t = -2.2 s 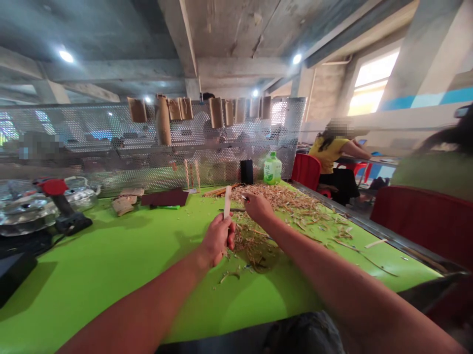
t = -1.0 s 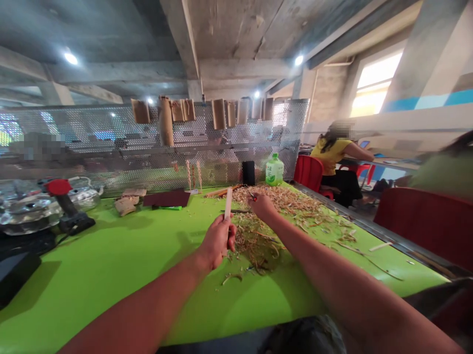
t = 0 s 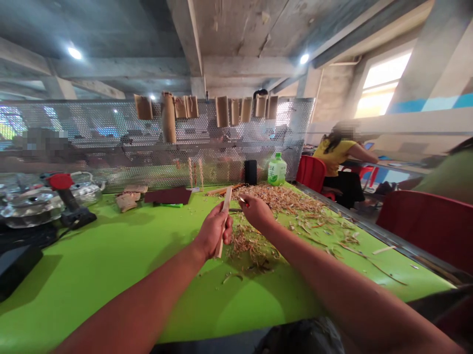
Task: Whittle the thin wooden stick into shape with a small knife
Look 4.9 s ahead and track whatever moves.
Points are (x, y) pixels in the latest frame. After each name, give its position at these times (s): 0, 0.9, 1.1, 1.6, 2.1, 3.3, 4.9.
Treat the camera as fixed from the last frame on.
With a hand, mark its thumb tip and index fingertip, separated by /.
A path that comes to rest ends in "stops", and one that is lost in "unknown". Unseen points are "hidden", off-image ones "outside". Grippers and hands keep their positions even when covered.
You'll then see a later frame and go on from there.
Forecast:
thin flat wooden stick: (223, 221) (229, 224) (221, 223) (227, 223) (245, 230) (255, 240) (258, 243)
small black and red utility knife: (248, 204) (266, 195) (246, 206) (246, 207) (270, 198) hidden (268, 197)
left hand: (231, 209)/(232, 205) (241, 219)/(241, 211) (233, 216)/(232, 212) (236, 217)/(238, 213) (254, 229)/(255, 224) (259, 233)/(256, 237) (264, 237)/(263, 242)
right hand: (239, 202)/(237, 199) (264, 196)/(260, 192) (241, 207)/(235, 203) (242, 208)/(240, 210) (264, 198)/(262, 197) unknown

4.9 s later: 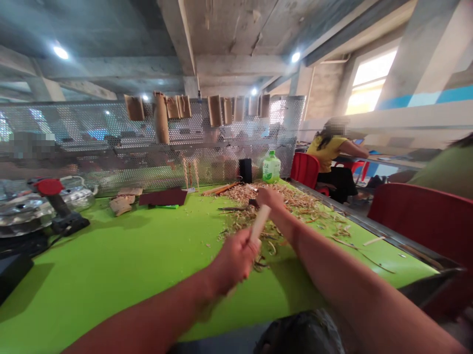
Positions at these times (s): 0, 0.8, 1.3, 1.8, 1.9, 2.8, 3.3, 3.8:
thin flat wooden stick: (253, 240) (223, 225) (227, 225) (223, 225) (222, 224) (224, 228) (218, 215) (219, 216)
small black and red utility knife: (262, 195) (242, 205) (258, 200) (263, 193) (264, 192) (241, 203) (243, 205) (240, 207)
left hand: (258, 234)/(258, 239) (231, 216)/(229, 223) (236, 217)/(238, 215) (231, 216)/(233, 215) (230, 215)/(232, 215) (235, 220)/(233, 222) (228, 213)/(226, 209) (229, 212)/(224, 217)
right hand: (258, 198)/(256, 199) (239, 206)/(235, 206) (252, 200)/(251, 197) unknown

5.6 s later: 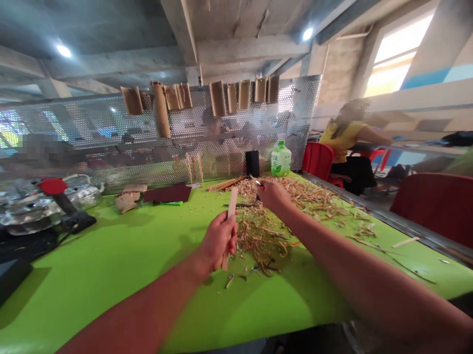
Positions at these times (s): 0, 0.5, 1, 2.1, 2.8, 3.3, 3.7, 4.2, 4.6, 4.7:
thin flat wooden stick: (230, 224) (225, 224) (225, 224) (225, 223) (228, 216) (224, 214) (233, 217) (226, 215) (229, 216) (242, 222)
small black and red utility knife: (264, 187) (253, 197) (246, 199) (255, 196) (251, 196) (246, 204) (260, 188) (247, 203) (248, 200) (263, 182)
left hand: (240, 218)/(241, 214) (231, 210)/(231, 216) (236, 211)/(233, 214) (237, 212)/(233, 211) (239, 216)/(237, 210) (235, 214)/(231, 213) (243, 220)/(240, 219) (236, 215)/(232, 211) (240, 217)/(237, 219) (250, 225)/(248, 225)
right hand: (259, 188)/(257, 187) (246, 197)/(241, 195) (244, 201)/(240, 199) (242, 193)/(240, 195) (247, 197)/(243, 193) (240, 208)/(236, 205) (256, 190)/(253, 187) (239, 207)/(236, 207) (246, 197)/(243, 194) (262, 189)/(258, 187)

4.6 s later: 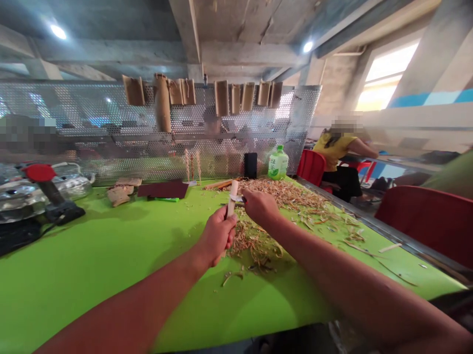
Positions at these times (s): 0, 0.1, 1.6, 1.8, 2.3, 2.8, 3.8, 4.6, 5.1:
thin flat wooden stick: (229, 214) (243, 220) (231, 221) (224, 220) (224, 222) (224, 225) (224, 224) (225, 222) (218, 215)
small black and red utility knife: (247, 200) (262, 183) (262, 190) (258, 192) (247, 202) (257, 194) (262, 191) (247, 197) (260, 196)
left hand: (240, 216)/(237, 218) (251, 224)/(248, 224) (242, 216)/(240, 220) (232, 206)/(231, 219) (235, 212)/(233, 210) (235, 214)/(234, 214) (236, 215)/(233, 220) (241, 219)/(241, 223) (224, 200)/(224, 201)
right hand: (246, 197)/(242, 194) (261, 190)/(257, 188) (258, 191)/(256, 190) (249, 192)/(248, 190) (239, 205)/(234, 201) (249, 192)/(246, 193) (256, 191)/(253, 189) (250, 195)/(245, 193) (246, 188)/(248, 192)

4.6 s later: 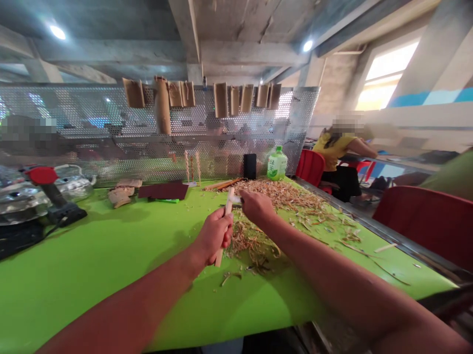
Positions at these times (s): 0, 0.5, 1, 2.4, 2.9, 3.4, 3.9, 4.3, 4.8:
thin flat wooden stick: (225, 224) (217, 217) (219, 216) (216, 208) (219, 211) (223, 219) (230, 232) (221, 215) (223, 217)
small black and red utility knife: (246, 199) (258, 198) (257, 194) (243, 208) (240, 208) (269, 191) (252, 205) (241, 212) (241, 211)
left hand: (240, 221)/(240, 225) (223, 202)/(224, 203) (227, 206)/(226, 204) (225, 216)/(221, 218) (225, 215)/(224, 219) (233, 223)/(233, 220) (240, 233)/(237, 234) (230, 222)/(228, 217) (231, 221)/(231, 221)
right hand: (249, 197)/(244, 194) (245, 190)/(247, 194) (250, 183)/(249, 189) (234, 209)/(233, 209) (236, 210)/(233, 209) (260, 188)/(260, 193) (241, 195)/(239, 202) (234, 212)/(232, 213) (238, 209)/(235, 205)

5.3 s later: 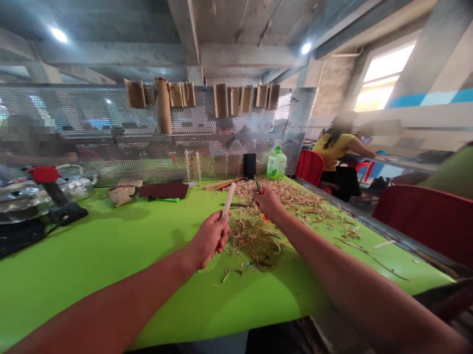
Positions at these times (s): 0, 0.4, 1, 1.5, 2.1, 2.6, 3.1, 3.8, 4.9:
thin flat wooden stick: (225, 214) (232, 219) (220, 225) (232, 229) (223, 225) (233, 222) (220, 224) (228, 222) (227, 210)
small black and red utility knife: (261, 197) (257, 198) (245, 206) (255, 199) (243, 206) (256, 194) (247, 202) (266, 192) (260, 196)
left hand: (232, 217)/(234, 217) (239, 228)/(237, 226) (231, 217)/(230, 216) (240, 225)/(241, 222) (232, 217)/(234, 219) (238, 222)/(241, 217) (229, 214)/(231, 211) (236, 219)/(239, 216) (223, 215)/(224, 223)
right hand: (252, 190)/(252, 196) (246, 189)/(245, 193) (236, 204)/(233, 204) (249, 201)/(247, 200) (238, 207)/(235, 207) (255, 196)/(253, 196) (239, 202)/(235, 196) (257, 190)/(257, 195) (248, 186)/(253, 195)

